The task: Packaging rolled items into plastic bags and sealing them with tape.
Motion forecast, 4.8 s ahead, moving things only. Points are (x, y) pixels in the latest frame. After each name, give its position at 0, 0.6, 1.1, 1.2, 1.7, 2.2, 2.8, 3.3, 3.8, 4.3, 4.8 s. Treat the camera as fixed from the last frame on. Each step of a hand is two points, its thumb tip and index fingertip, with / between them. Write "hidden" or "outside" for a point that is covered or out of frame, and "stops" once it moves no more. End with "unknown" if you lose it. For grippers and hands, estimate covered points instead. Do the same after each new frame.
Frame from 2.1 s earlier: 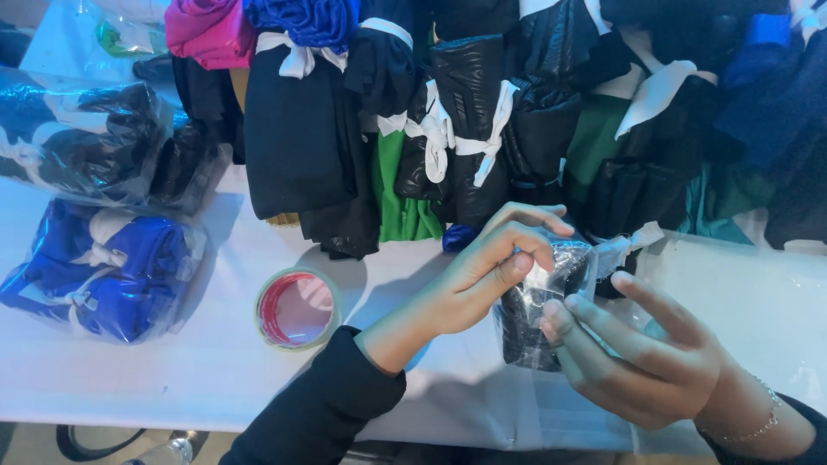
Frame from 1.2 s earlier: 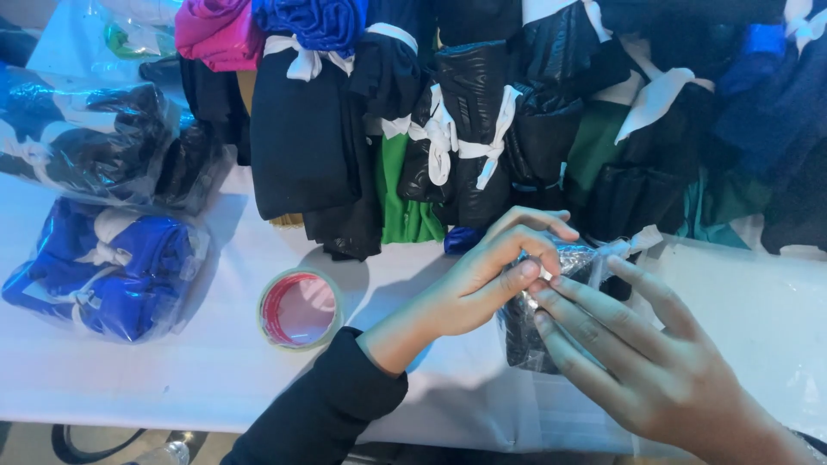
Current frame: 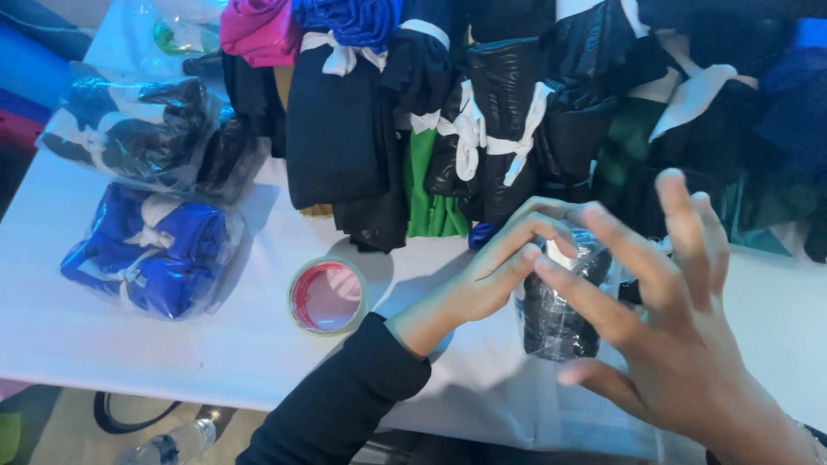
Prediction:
black rolls in clear plastic bag: (563, 297) (538, 285) (542, 282) (541, 280) (540, 280) (557, 281) (606, 309) (602, 313) stops
tape roll with red core: (327, 297) (310, 298) (322, 297) (322, 298) (325, 296) (325, 303) stops
strip of clear tape: hidden hidden hidden hidden hidden (370, 389) (605, 317) stops
left hand: (532, 250)/(572, 257) (512, 233)/(535, 237) (509, 222)/(537, 233) (506, 221)/(535, 233) (506, 220)/(534, 231) (516, 244)/(544, 243) (577, 293)/(615, 275) (593, 314)/(620, 282) (601, 309)/(616, 281) (598, 305)/(618, 282) (597, 302)/(620, 285)
right hand: (563, 375)/(544, 267) (304, 316)/(294, 319) (317, 297)/(306, 304) (326, 300)/(315, 312) (345, 276)/(332, 275) (399, 367)/(406, 363) (627, 304)/(636, 327) (619, 303)/(633, 332) (617, 306)/(628, 332) (618, 310)/(631, 336) (619, 316)/(633, 339)

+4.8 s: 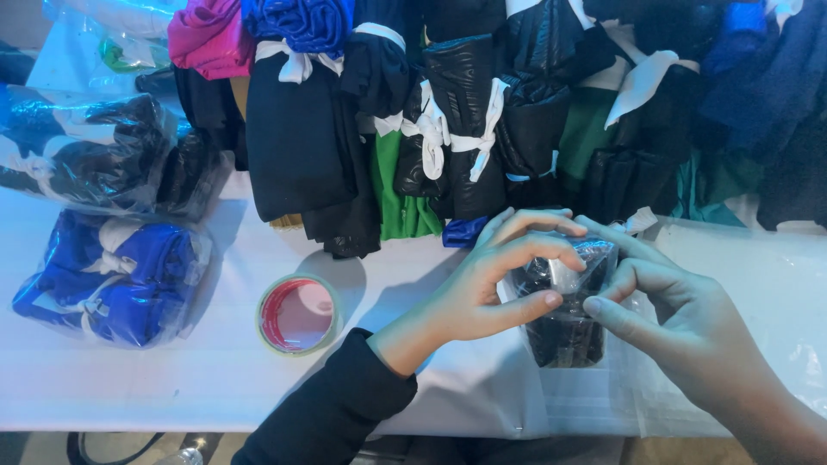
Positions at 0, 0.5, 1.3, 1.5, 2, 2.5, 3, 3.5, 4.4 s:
black rolls in clear plastic bag: (566, 302) (564, 299) (570, 300) (568, 298) (566, 300) (561, 295) (546, 279) (536, 277) (526, 281)
left hand: (560, 289)/(580, 270) (557, 284)/(576, 265) (559, 287)/(579, 272) (555, 284)/(573, 267) (546, 293)/(572, 267) (519, 253)/(563, 254) (485, 253)/(545, 227) (494, 246)/(533, 195) (500, 250)/(516, 221)
right hand: (586, 301)/(600, 322) (587, 293)/(594, 306) (621, 282)/(603, 295) (620, 287)/(631, 285) (600, 296)/(591, 230) (614, 251)/(586, 229) (618, 239)/(566, 212) (586, 242)/(534, 213) (634, 243)/(590, 198)

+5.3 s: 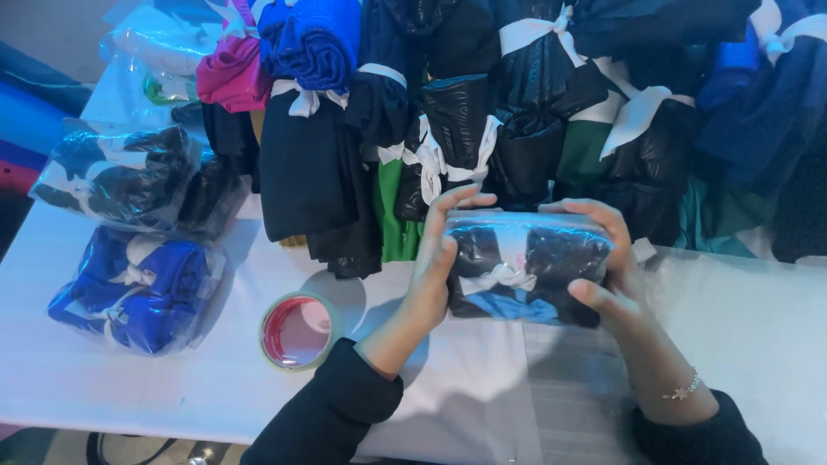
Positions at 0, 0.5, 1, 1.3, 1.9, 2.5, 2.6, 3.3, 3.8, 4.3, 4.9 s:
black rolls in clear plastic bag: (527, 267) (526, 275) (526, 273) (528, 269) (502, 255) (70, 267) (76, 264) (68, 273) (69, 263) (121, 249) (230, 212)
left hand: (447, 242)/(474, 188) (489, 252)/(485, 209) (489, 244)/(483, 224) (472, 245)/(475, 202) (479, 312)/(432, 250) (17, 303)/outside (12, 302)/outside (22, 331)/outside (155, 289)/(44, 256) (149, 327)/(161, 291) (221, 288)/(272, 262)
right hand: (570, 302)/(572, 207) (585, 275)/(582, 216) (575, 260)/(556, 234) (598, 243)/(568, 221) (664, 255)/(604, 212) (599, 239)/(563, 231) (595, 240)/(557, 237) (576, 245)/(536, 257) (566, 254)/(527, 266) (559, 255)/(521, 267) (543, 266)/(511, 278)

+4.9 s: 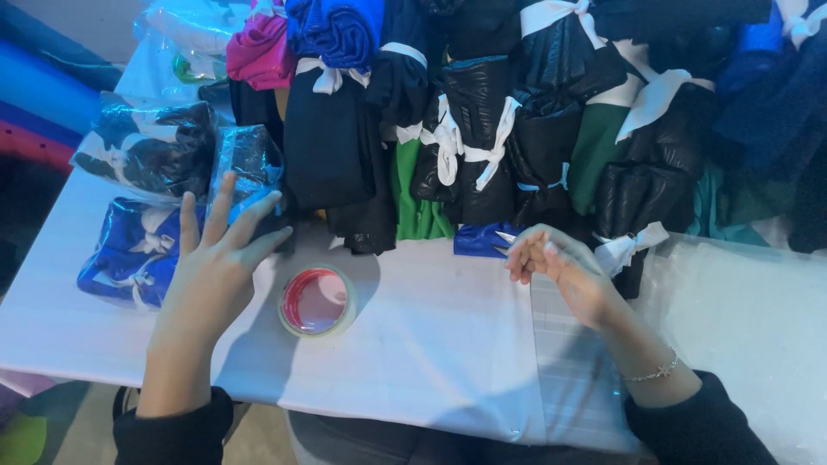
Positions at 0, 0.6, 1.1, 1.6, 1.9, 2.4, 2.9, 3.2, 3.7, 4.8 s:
tape roll with red core: (317, 302) (317, 302) (340, 292) (333, 290) stops
left hand: (239, 257)/(286, 234) (312, 356)/(277, 257) (362, 338)/(331, 241) (552, 261)/(561, 248) (522, 258)/(534, 243) (466, 209)/(481, 210) (408, 195)/(442, 194) (415, 198)/(445, 200) (519, 243)/(534, 256) (440, 208)/(440, 187)
right hand: (547, 244)/(515, 256) (539, 253)/(505, 265) (532, 257)/(500, 270) (603, 211)/(530, 209) (503, 251)/(486, 226) (558, 224)/(537, 206) (442, 316)/(469, 280) (473, 279)/(473, 263) (494, 287)/(502, 279) (424, 236)/(416, 240)

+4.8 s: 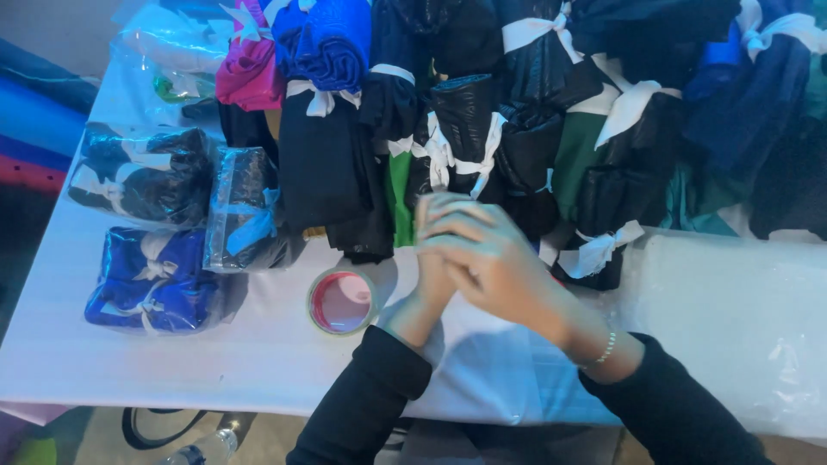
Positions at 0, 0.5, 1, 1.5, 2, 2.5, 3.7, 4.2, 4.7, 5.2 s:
black fabric roll with wide white bow: (610, 229) (610, 229) (551, 216) (541, 211) (645, 189) (578, 194) (477, 234) (465, 233) stops
small black fabric roll with white knot: (429, 168) (432, 174) (435, 186) (462, 200) (428, 188) (417, 200) (413, 206) stops
thick shiny black roll with white band: (424, 15) (424, 15) (424, 15) (424, 15) (424, 15) (424, 15) (424, 15) (424, 15) (424, 15) outside
left hand: (438, 217)/(438, 197) (446, 207)/(413, 174) (453, 213)/(420, 199) (480, 239)/(450, 177) (436, 224)/(401, 174) (428, 225)/(390, 175) (471, 231)/(455, 189) (447, 211)/(483, 202) (465, 217)/(456, 190) (444, 220)/(480, 210)
right hand: (431, 251)/(424, 255) (579, 254)/(642, 166) (531, 236)/(537, 153) (531, 223)/(544, 173) (657, 198)/(638, 162) (560, 206)/(612, 159) (513, 231)/(507, 206) (543, 207)/(524, 201) (521, 174)/(505, 175) (433, 11)/outside

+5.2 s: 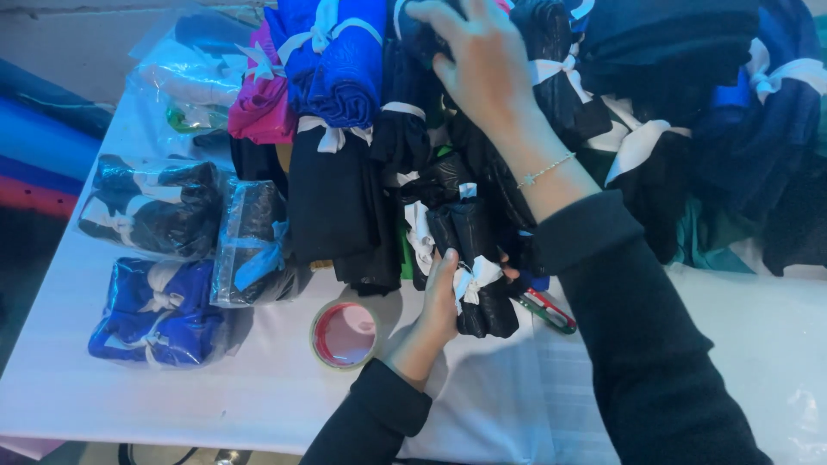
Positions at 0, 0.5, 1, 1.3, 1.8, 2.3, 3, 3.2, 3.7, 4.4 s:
black fabric roll with wide white bow: (473, 267) (465, 265) (465, 271) (471, 269) (480, 281) (507, 308) (480, 299) (503, 311) (510, 319) (528, 327)
thick shiny black roll with white band: (429, 31) (518, 216) (554, 248) (554, 266) (552, 267) (539, 261) (522, 268) (528, 260) (532, 263) (614, 252)
left hand: (453, 252)/(489, 241) (454, 252)/(436, 223) (468, 259)/(452, 223) (465, 263)/(445, 223) (465, 266)/(472, 237) (495, 284)/(501, 218) (448, 265)/(474, 246) (487, 294)/(502, 231) (494, 300)/(510, 239) (522, 322)/(536, 308)
right hand: (442, 47)/(416, 10) (533, 288)/(569, 257) (526, 284)/(555, 207) (542, 269)/(568, 221) (565, 244)/(554, 214) (560, 257)/(551, 216) (509, 284)/(530, 229) (510, 283)/(533, 226) (519, 279)/(549, 226) (667, 250)/(637, 228)

